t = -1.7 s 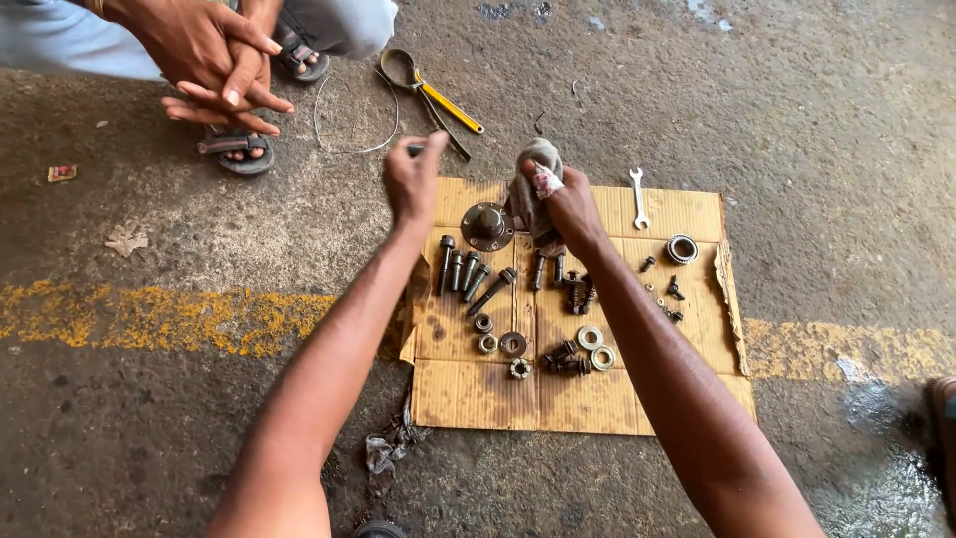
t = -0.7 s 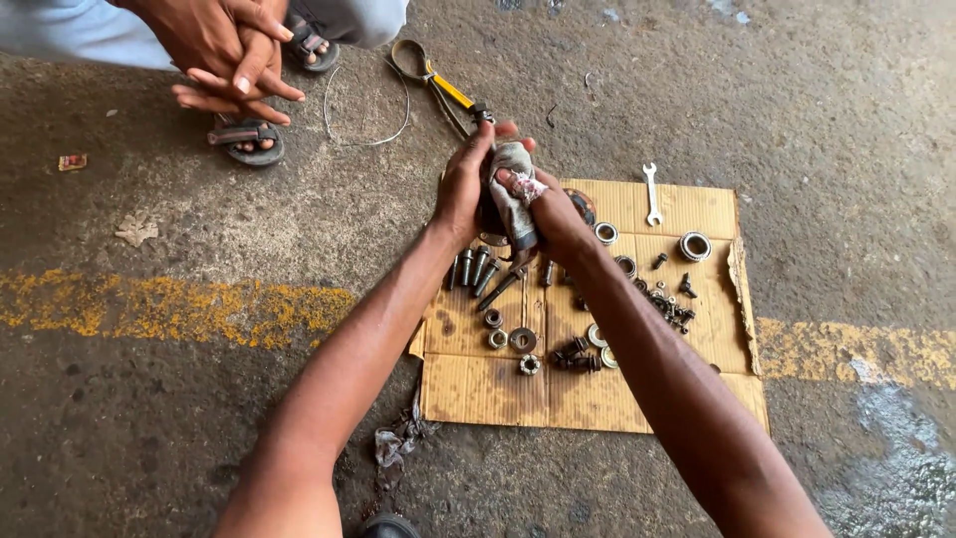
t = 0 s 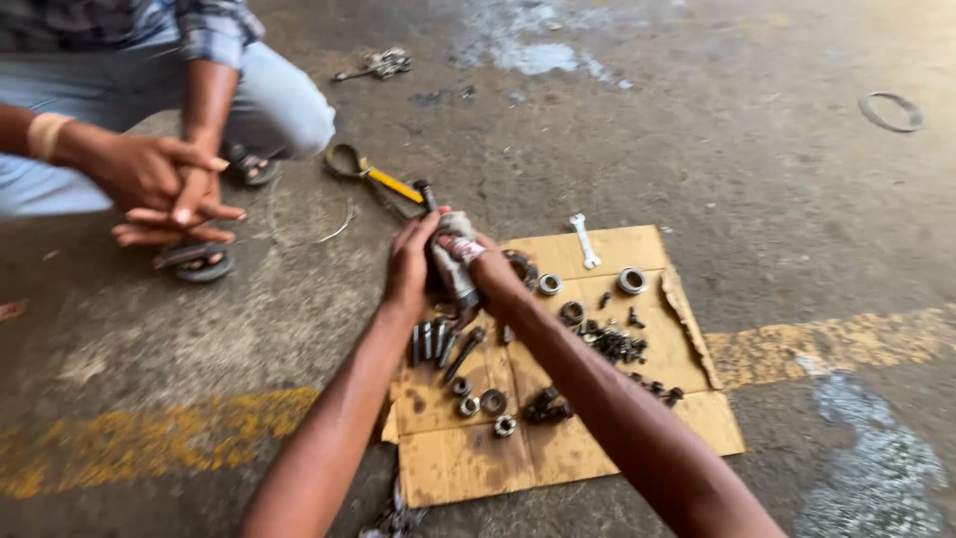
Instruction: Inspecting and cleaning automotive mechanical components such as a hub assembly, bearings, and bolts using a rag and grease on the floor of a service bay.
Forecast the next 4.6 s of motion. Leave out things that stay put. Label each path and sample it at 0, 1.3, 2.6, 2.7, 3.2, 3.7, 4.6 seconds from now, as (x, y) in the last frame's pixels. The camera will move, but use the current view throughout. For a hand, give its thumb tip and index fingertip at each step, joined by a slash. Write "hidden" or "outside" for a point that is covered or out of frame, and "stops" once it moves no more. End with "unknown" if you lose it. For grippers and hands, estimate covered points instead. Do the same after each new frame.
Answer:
dirty grey rag: (456, 254) (497, 192) (486, 211) (506, 202) (491, 209) (500, 207) (512, 222)
long dark steel bolt: (427, 199) hidden (453, 231) (453, 218) (475, 230) (465, 227) (476, 219)
left hand: (429, 213)/(444, 210) (450, 193)/(454, 221) (441, 217)/(458, 248) (438, 218)/(455, 248) (466, 235)/(472, 245) (465, 232)/(465, 238) (473, 225)/(475, 228)
right hand: (443, 241)/(435, 239) (494, 181)/(483, 166) (480, 197)/(472, 187) (503, 199)/(491, 194) (485, 205)/(482, 194) (508, 187)/(505, 177) (489, 216)/(494, 206)

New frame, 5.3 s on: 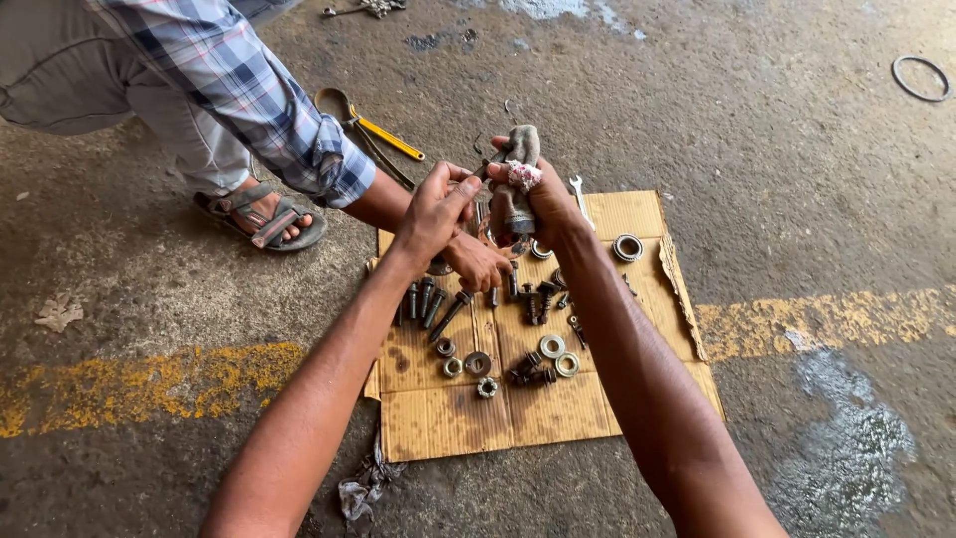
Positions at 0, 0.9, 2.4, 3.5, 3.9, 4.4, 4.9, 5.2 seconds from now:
dirty grey rag: (520, 172) (536, 168) (514, 172) (479, 190) (467, 179) (554, 167) (548, 221) (478, 222)
long dark steel bolt: (485, 169) (491, 170) (480, 192) (451, 200) (446, 196) (514, 211) (473, 232) (458, 242)
left hand: (476, 179)/(472, 185) (473, 176)/(471, 192) (461, 166)/(455, 182) (424, 166)/(431, 187) (424, 163)/(434, 183) (498, 204)/(485, 206) (463, 220)/(454, 219) (460, 234)/(452, 223)
right hand: (495, 167)/(498, 141) (512, 153)/(506, 138) (499, 159)/(492, 175) (473, 183)/(461, 193) (460, 182)/(452, 192) (549, 170)/(542, 174) (545, 215)/(539, 209) (473, 237)/(468, 224)

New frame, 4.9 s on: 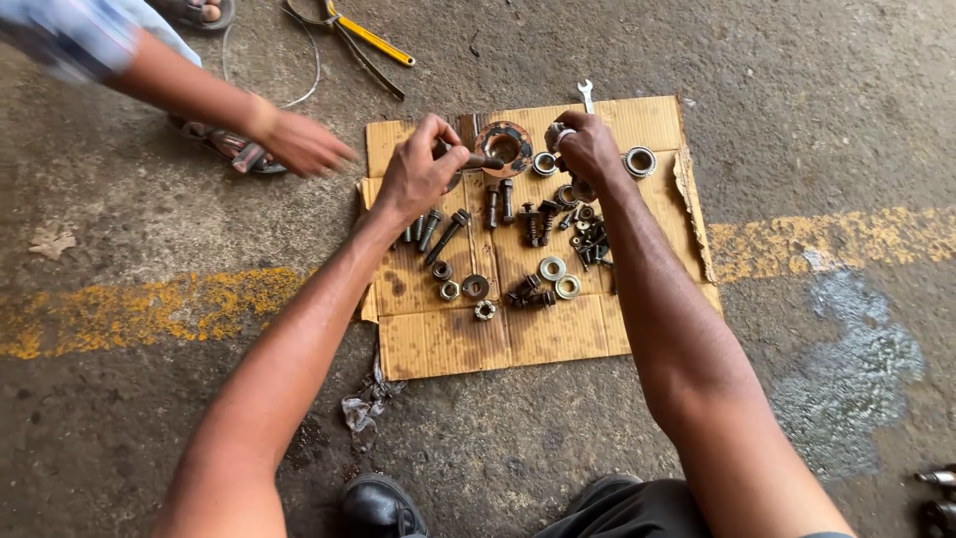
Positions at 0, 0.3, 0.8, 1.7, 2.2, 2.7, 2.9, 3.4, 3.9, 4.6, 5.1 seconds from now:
dirty grey rag: (560, 142) (480, 146) (453, 146) (480, 180) (466, 192) (462, 159) (474, 161) (463, 145) (499, 110) (402, 85) (483, 88)
long dark steel bolt: (472, 160) (454, 172) (410, 128) (370, 215) (378, 214) (362, 217) stops
dark bolt with thick head: (408, 233) (408, 233) (408, 233) (408, 233) (408, 233) (408, 233) (394, 205) (400, 172) (410, 110) (387, 99) (370, 91)
left hand: (461, 145)/(451, 145) (458, 161)/(449, 148) (400, 108)/(415, 126) (389, 229)/(378, 231) (376, 233)/(380, 242) (414, 235)/(403, 234) (412, 231)/(398, 233) (446, 178)/(448, 173) (433, 137)/(436, 142) (363, 115)/(395, 132) (369, 105)/(395, 130)
right hand: (557, 134)/(550, 128) (474, 164)/(470, 148) (438, 157)/(446, 179) (479, 197)/(479, 203) (469, 208)/(461, 212) (454, 178)/(449, 145) (469, 165)/(461, 157) (458, 152)/(459, 155) (513, 87)/(481, 97) (389, 79)/(380, 78) (489, 69)/(495, 46)

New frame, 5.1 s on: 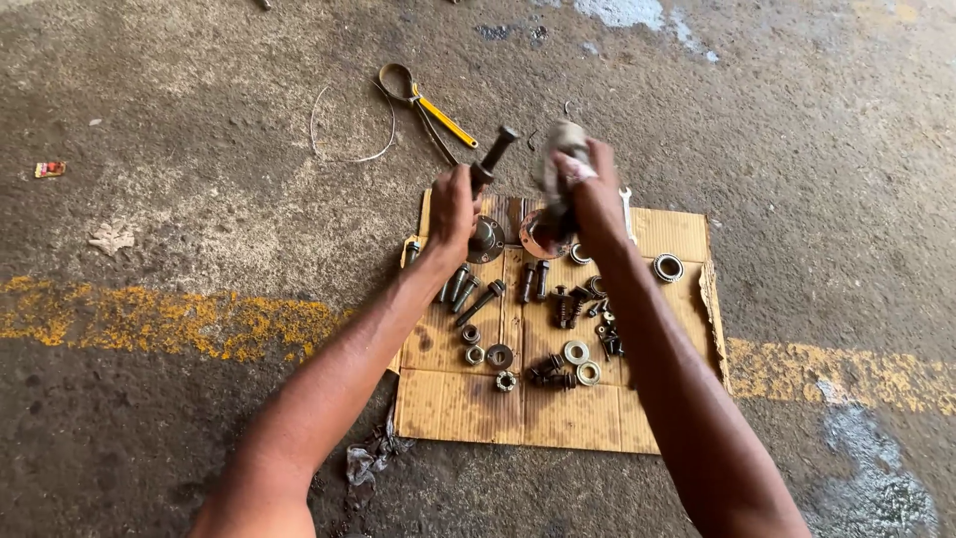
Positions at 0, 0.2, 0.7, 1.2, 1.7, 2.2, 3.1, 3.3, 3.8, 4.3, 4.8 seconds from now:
dirty grey rag: (562, 172) (526, 153) (531, 160) (531, 195) (547, 181) (528, 200) (505, 228) (543, 206) (485, 249) (494, 266) (520, 239)
dark bolt with thick head: (491, 158) (495, 167) (505, 192) (509, 163) hidden hidden (480, 220) (497, 220) (463, 220) (473, 211) (466, 244)
left hand: (462, 168)/(477, 191) (483, 164)/(500, 189) (483, 172)/(488, 207) (473, 171)/(480, 198) (507, 189)/(510, 206) (517, 179)/(514, 182) (459, 186)/(453, 186) (466, 178)/(464, 203) (460, 179)/(457, 214) (477, 214)/(481, 236) (467, 233)/(463, 247)
right hand: (572, 159)/(576, 142) (508, 158)/(500, 150) (560, 132)/(534, 148) (548, 171)/(533, 179) (538, 171)/(527, 175) (519, 212)/(509, 224) (496, 212)/(482, 222) (537, 181)/(523, 194) (472, 215)/(463, 226) (486, 229)/(480, 249) (528, 229)/(521, 241)

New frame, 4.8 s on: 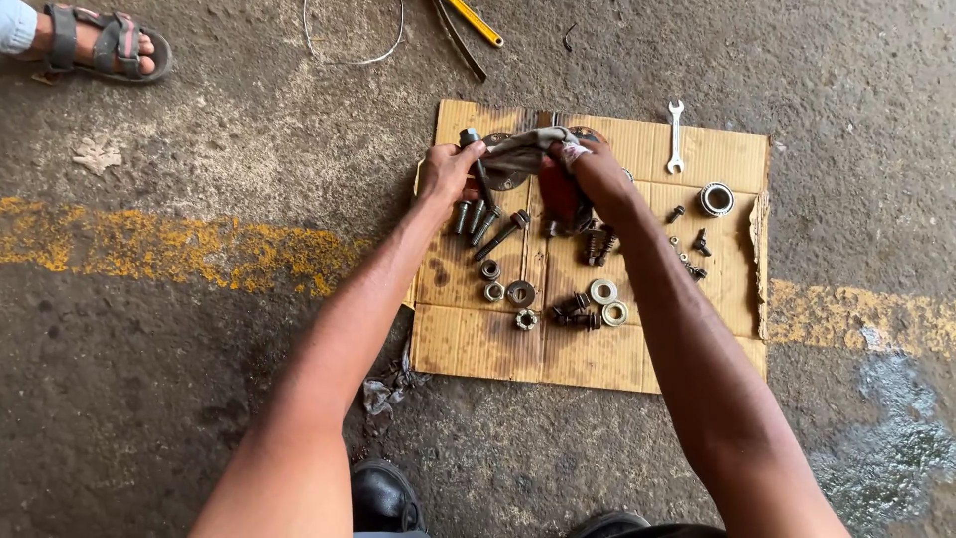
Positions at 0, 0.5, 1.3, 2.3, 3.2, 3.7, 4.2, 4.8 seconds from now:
dirty grey rag: (544, 158) (594, 155) (563, 178) (682, 116) (571, 165) (597, 145) (584, 101) (603, 108)
dark bolt with thick head: (478, 166) (435, 195) (483, 228) (483, 228) (483, 228) hidden hidden hidden
long bolt with nut: (500, 235) (500, 235) (514, 222) hidden hidden (596, 119) (582, 100) (594, 58)
left hand: (479, 146)/(474, 162) (429, 192)/(429, 197) (499, 231)/(498, 231) (641, 135)/(647, 141) (525, 76)/(519, 93) (543, 60)/(550, 78) (528, 38)/(535, 60) (567, 87)/(567, 65)
right hand: (554, 147)/(544, 160) (607, 133)/(594, 134) (571, 162)/(560, 152) (675, 112)/(660, 116) (557, 124)/(542, 141) (619, 87)/(588, 129) (582, 105)/(568, 110) (631, 90)/(615, 108)

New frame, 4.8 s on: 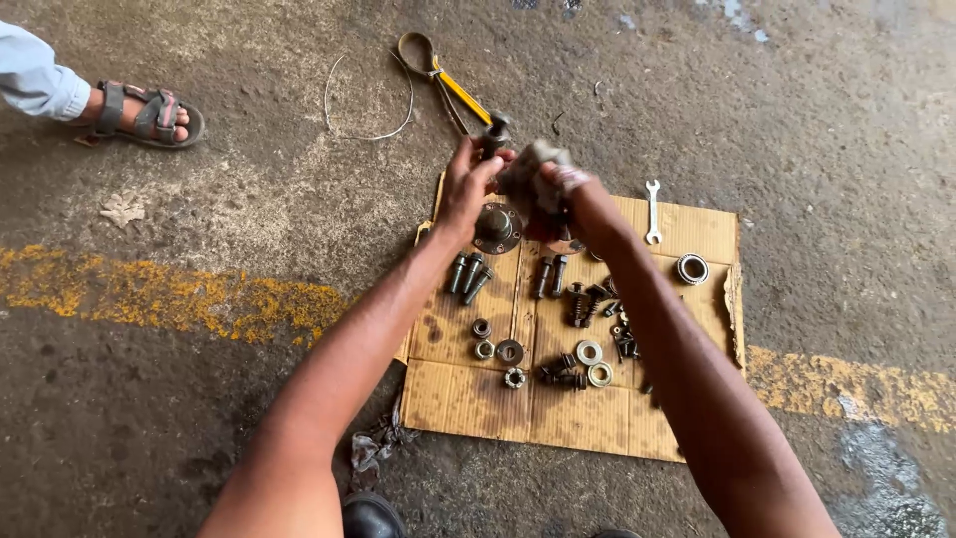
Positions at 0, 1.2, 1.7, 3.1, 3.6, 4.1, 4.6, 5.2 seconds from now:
dirty grey rag: (535, 179) (531, 187) (562, 177) (532, 152) (539, 168) (539, 179) (552, 179) (530, 215)
long bolt with nut: (493, 138) (497, 124) (524, 122) (519, 141) (532, 122) (535, 158) (531, 150) hidden
left hand: (497, 161)/(499, 144) (517, 137)/(512, 141) (541, 145)/(541, 156) (526, 169)/(520, 159) (540, 141)/(551, 148) (508, 174)/(515, 140) (520, 168)/(512, 155) (495, 210)/(498, 178)
right hand: (556, 165)/(546, 180) (573, 176)/(567, 164) (623, 152)/(612, 153) (531, 150)/(518, 134) (568, 132)/(556, 124) (564, 143)/(554, 139) (587, 141)/(560, 135) (530, 181)/(542, 166)

